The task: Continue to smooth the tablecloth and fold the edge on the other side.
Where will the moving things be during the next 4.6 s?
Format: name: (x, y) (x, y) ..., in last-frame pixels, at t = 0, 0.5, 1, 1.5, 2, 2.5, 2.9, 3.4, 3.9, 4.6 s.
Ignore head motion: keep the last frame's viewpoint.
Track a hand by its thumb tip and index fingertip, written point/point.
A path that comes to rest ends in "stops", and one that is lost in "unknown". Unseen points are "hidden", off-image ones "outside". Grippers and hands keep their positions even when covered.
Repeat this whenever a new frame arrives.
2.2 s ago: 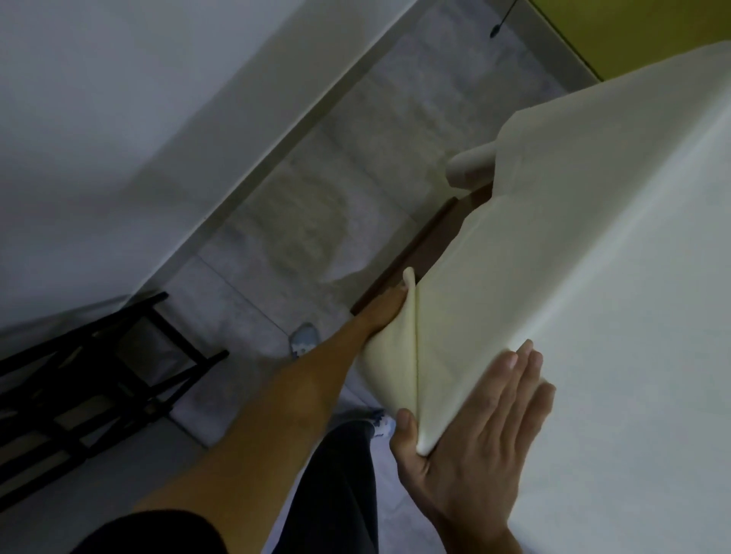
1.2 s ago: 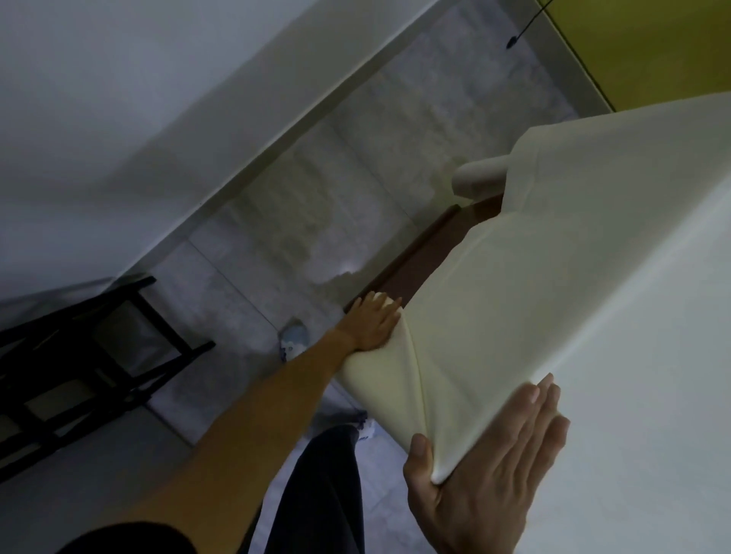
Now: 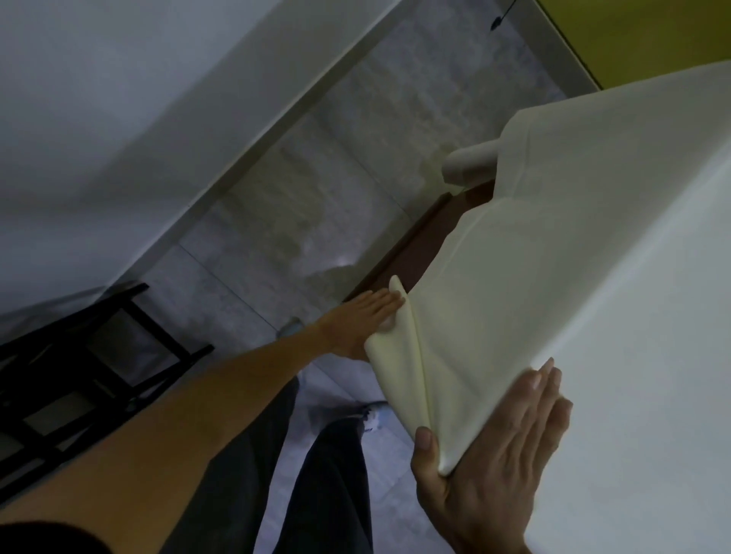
white tablecloth: (600, 314) outside outside outside outside outside outside outside outside outside
left hand: (383, 354)/(394, 294) (512, 395)/(517, 337) (523, 400)/(515, 338) (687, 309)/(647, 248) (653, 249)/(626, 199) (717, 338)/outside outside outside outside outside
right hand: (431, 413)/(530, 377) (469, 432)/(528, 364) (621, 421)/(680, 388) (687, 385)/(722, 344) outside outside outside outside outside outside

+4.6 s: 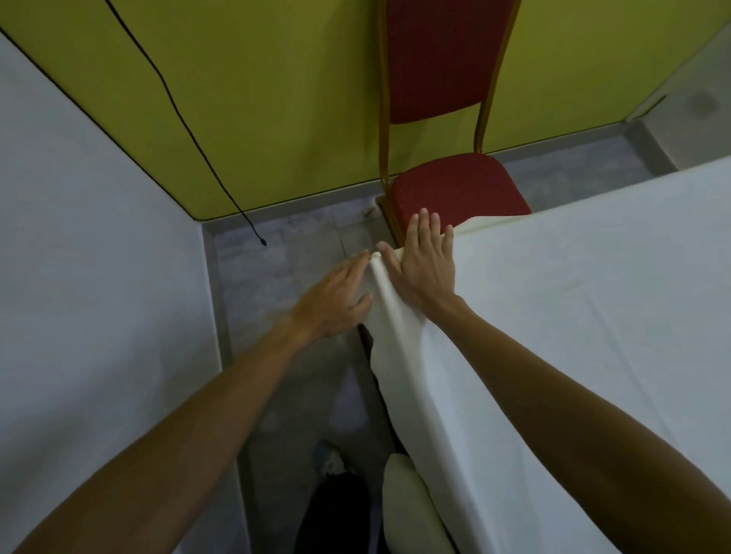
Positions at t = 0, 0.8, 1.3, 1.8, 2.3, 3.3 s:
white tablecloth: (560, 366) (496, 362) (489, 358) (484, 355) (472, 352) (460, 355)
left hand: (374, 293)/(368, 248) (342, 284)/(323, 286) (350, 319)/(359, 312) (378, 330)/(370, 305) (355, 335)/(352, 325) (362, 262)/(365, 250)

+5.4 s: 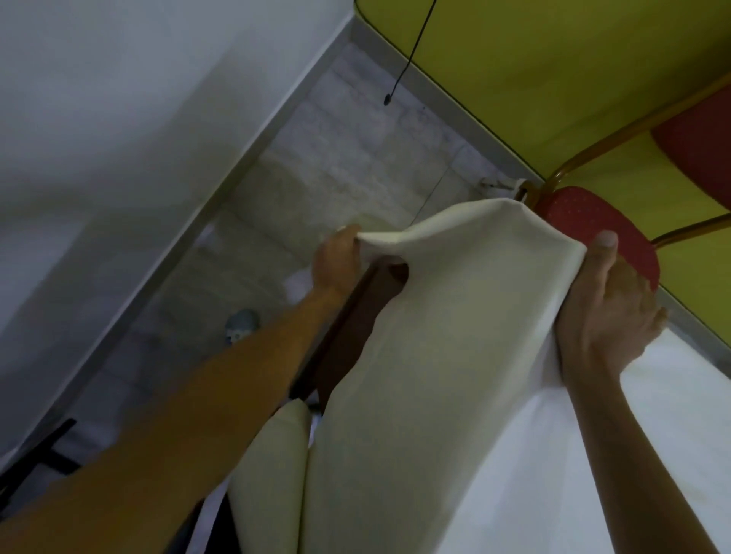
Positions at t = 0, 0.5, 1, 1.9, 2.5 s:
white tablecloth: hidden (478, 403) (506, 408) (512, 392) hidden

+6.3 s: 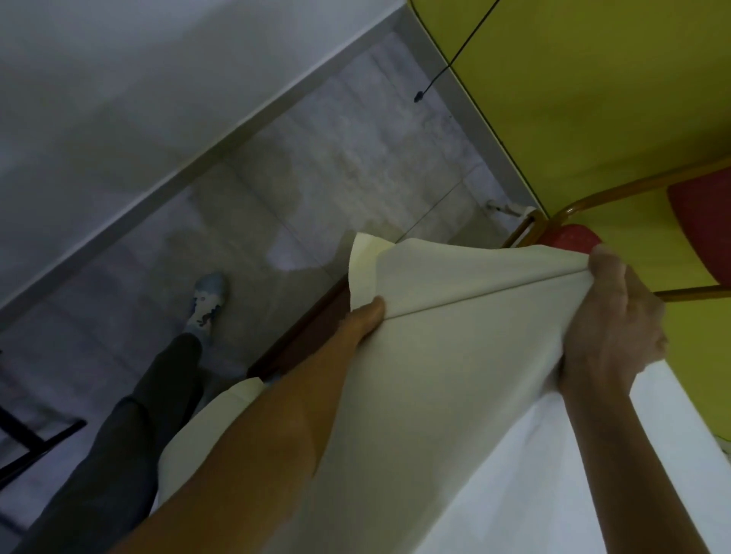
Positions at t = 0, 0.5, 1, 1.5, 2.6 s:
white tablecloth: hidden (550, 492) outside outside outside

